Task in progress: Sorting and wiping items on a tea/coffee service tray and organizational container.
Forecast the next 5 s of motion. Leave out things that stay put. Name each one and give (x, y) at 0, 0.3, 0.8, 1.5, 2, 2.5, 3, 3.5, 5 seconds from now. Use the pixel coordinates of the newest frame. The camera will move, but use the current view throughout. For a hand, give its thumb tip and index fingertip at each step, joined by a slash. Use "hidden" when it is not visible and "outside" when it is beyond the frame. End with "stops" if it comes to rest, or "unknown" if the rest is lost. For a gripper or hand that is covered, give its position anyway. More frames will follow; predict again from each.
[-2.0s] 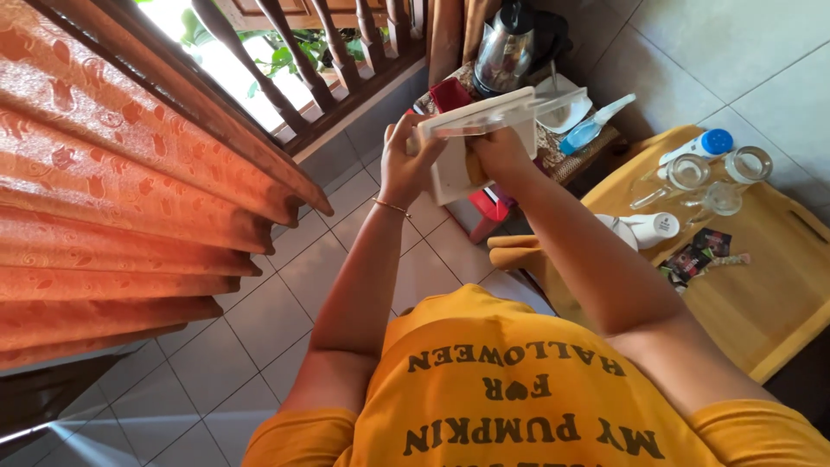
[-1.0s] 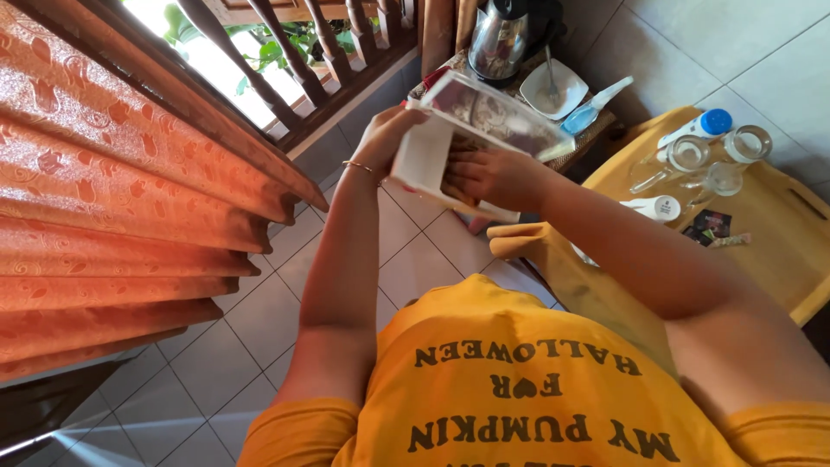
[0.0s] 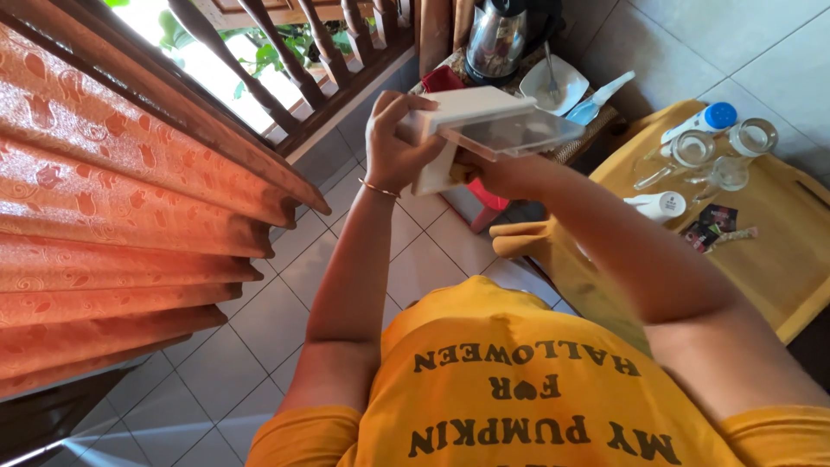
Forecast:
white compartment container with clear hinged lid: (469, 132) (447, 118) (447, 123) (462, 135) (448, 144) (464, 152) (464, 147) (457, 153) (448, 156)
mustard yellow wiping cloth: (464, 169) (454, 149) (433, 154) (492, 127) (477, 156) (486, 164) (483, 151) (481, 180) (486, 117)
left hand: (440, 134)/(430, 108) (421, 114)/(400, 97) (411, 125)/(398, 104) (405, 127)/(397, 115) (395, 113)/(394, 121) (415, 118)/(413, 120) (418, 123)/(402, 117) (411, 126)/(402, 121) (395, 124)/(396, 153)
right hand: (474, 166)/(448, 146) (472, 176)/(453, 139) (443, 198)/(418, 176) (501, 125)/(492, 106) (486, 161)/(466, 147) (495, 175)/(493, 169) (483, 167)/(487, 157) (496, 189)/(479, 189) (496, 133)/(488, 100)

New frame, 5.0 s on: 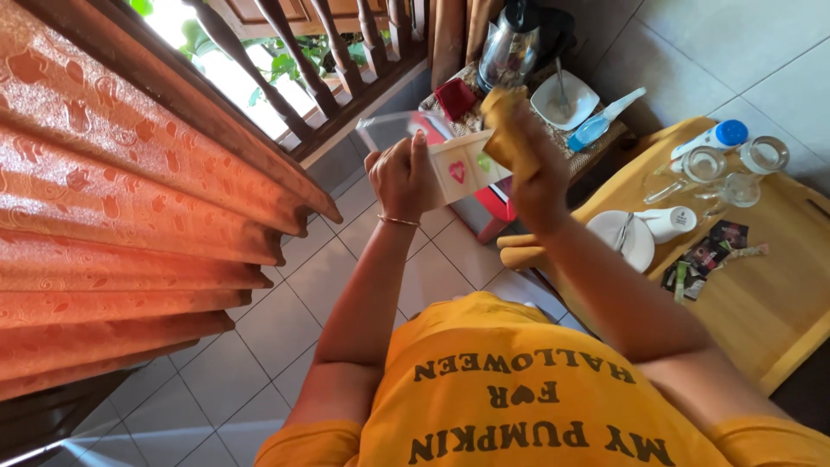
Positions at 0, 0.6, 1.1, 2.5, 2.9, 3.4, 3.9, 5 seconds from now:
white compartment container with clear hinged lid: (469, 166) (471, 125) (468, 140) (479, 146) (476, 140) (468, 146) (472, 144) (483, 147)
mustard yellow wiping cloth: (510, 130) (471, 159) (503, 131) (523, 111) (518, 105) (503, 135) (513, 134) (552, 108)
left hand: (419, 134)/(418, 162) (416, 123)/(423, 138) (409, 122)/(419, 144) (391, 127)/(397, 160) (388, 131)/(405, 153) (395, 139)/(408, 158) (397, 140)/(408, 168) (396, 138)/(412, 161)
right hand: (518, 145)/(512, 114) (478, 188)/(461, 146) (503, 161)/(483, 145) (543, 136)/(511, 113) (528, 131)/(523, 83) (499, 176)/(487, 134) (494, 174)/(490, 132) (539, 143)/(533, 105)

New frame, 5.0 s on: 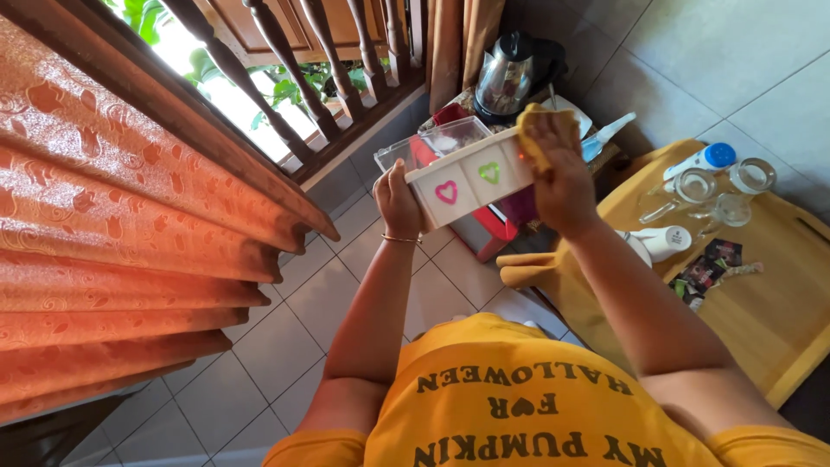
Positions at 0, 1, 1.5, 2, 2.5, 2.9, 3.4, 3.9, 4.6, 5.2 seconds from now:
white compartment container with clear hinged lid: (480, 171) (492, 152) (488, 152) (488, 152) (484, 154) (511, 158) (482, 167) (492, 152) (467, 139) (482, 133)
mustard yellow wiping cloth: (545, 135) (486, 173) (498, 168) (505, 171) (508, 181) (483, 169) (516, 159) (506, 170) (495, 178) (551, 149)
left hand: (396, 162)/(411, 185) (425, 151)/(439, 174) (406, 155)/(431, 169) (412, 154)/(432, 176) (404, 152)/(417, 181) (437, 162)/(448, 171) (405, 159)/(418, 184) (408, 149)/(435, 162) (439, 141)/(453, 143) (409, 161)/(447, 138)
right hand: (534, 168)/(527, 132) (475, 213)/(464, 176) (492, 201)/(489, 163) (498, 201)/(493, 168) (508, 212)/(499, 181) (476, 206)/(470, 165) (502, 197)/(492, 163) (503, 209)/(490, 171) (482, 215)/(473, 183) (551, 165)/(571, 131)

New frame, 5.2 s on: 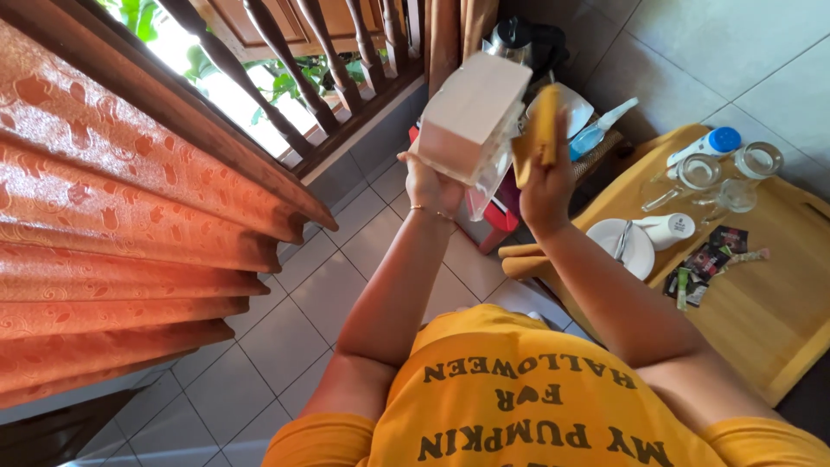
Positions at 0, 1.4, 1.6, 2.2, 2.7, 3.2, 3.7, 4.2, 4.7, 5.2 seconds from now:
white compartment container with clear hinged lid: (473, 119) (476, 111) (495, 91) (480, 118) (481, 124) (481, 139) (500, 133) (487, 126) (470, 139) (452, 151)
mustard yellow wiping cloth: (539, 132) (549, 95) (480, 142) (531, 108) (498, 136) (528, 111) (587, 95) (562, 106) (497, 133) (474, 140)
left hand: (400, 149)/(438, 125) (383, 129)/(420, 125) (390, 122)/(427, 115) (392, 133)/(428, 128) (420, 141)/(420, 166) (424, 152)/(414, 170) (456, 177)/(439, 163) (461, 187)/(466, 137) (458, 161)/(448, 167) (429, 144)/(436, 169)
right hand: (540, 149)/(560, 113) (535, 131)/(522, 92) (471, 175)/(465, 146) (509, 134)/(502, 106) (487, 170)/(476, 140) (514, 137)/(513, 104) (551, 101)/(567, 74) (529, 116)/(557, 82) (486, 150)/(499, 132) (480, 164)/(465, 141)

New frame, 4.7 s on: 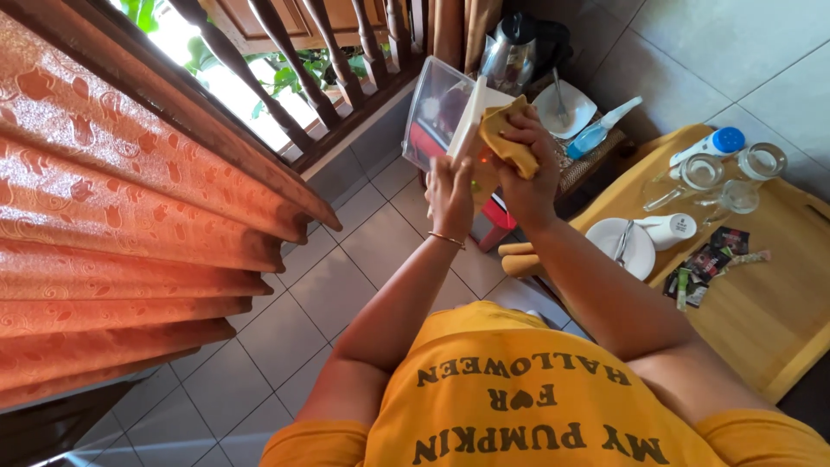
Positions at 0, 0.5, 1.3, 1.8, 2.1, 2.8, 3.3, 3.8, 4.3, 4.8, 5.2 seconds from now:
white compartment container with clear hinged lid: (480, 140) (461, 152) (446, 153) (453, 174) (454, 163) (453, 133) (442, 126) (455, 120) (438, 125) (427, 109) (409, 103)
mustard yellow wiping cloth: (508, 135) (486, 142) (457, 160) (492, 147) (535, 126) (535, 147) (478, 149) (455, 140) (461, 159) (459, 165) (471, 191)
left hand: (466, 162)/(456, 167) (438, 144)/(444, 170) (440, 154)/(441, 172) (441, 159)/(441, 176) (474, 177)/(454, 187) (433, 126)/(382, 120) (409, 127)/(382, 99) (440, 146)/(407, 113) (439, 146)/(394, 111) (428, 127)/(378, 87) (411, 122)/(360, 86)
right hand: (496, 152)/(511, 135) (491, 166)/(476, 143) (461, 182)/(456, 132) (491, 172)/(476, 142) (554, 132)/(550, 118) (515, 155)/(526, 138) (483, 191)/(465, 152) (452, 181)/(441, 137) (469, 195)/(457, 152) (463, 201)/(452, 154) (475, 218)/(462, 187)

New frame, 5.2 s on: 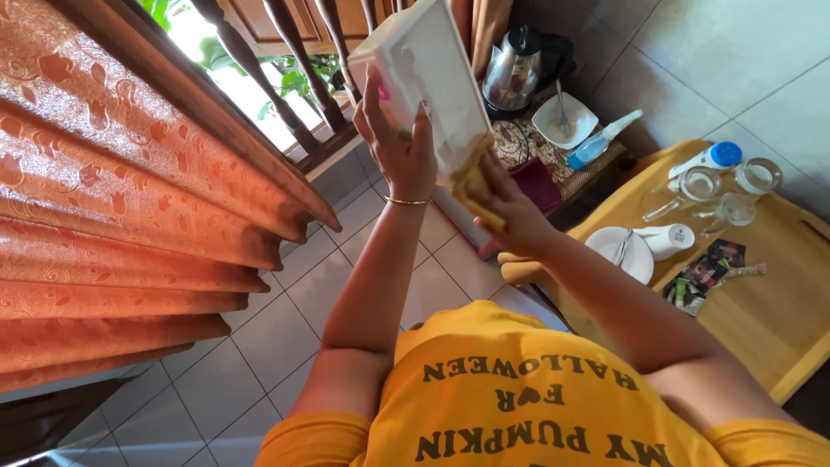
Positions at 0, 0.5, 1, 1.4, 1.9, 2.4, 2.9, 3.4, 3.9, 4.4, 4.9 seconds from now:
white compartment container with clear hinged lid: (420, 93) (434, 120) (473, 145) (484, 156) (480, 139) (489, 151) (458, 133) (446, 142) (459, 138) (462, 148) (473, 158)
mustard yellow wiping cloth: (477, 184) (483, 171) (485, 141) (513, 101) (521, 96) (525, 97) (511, 128) (504, 157) (531, 137) (531, 143) (519, 115)
left hand: (421, 113)/(374, 74) (428, 129)/(388, 93) (468, 140)/(435, 97) (485, 149)/(457, 100) (491, 170)/(477, 120) (484, 186)/(480, 141) (415, 118)/(428, 99) (398, 123)/(423, 120) (399, 129)/(384, 128) (410, 120)/(428, 141) (475, 147)/(462, 154)
right hand: (479, 211)/(469, 179) (479, 201)/(472, 161) (479, 181)/(480, 130) (503, 133)/(511, 80) (527, 110)/(516, 93) (532, 101)/(508, 85) (518, 148)/(490, 161) (506, 177)/(492, 149) (510, 153)/(529, 111) (512, 140)/(519, 122) (504, 138)/(506, 107)

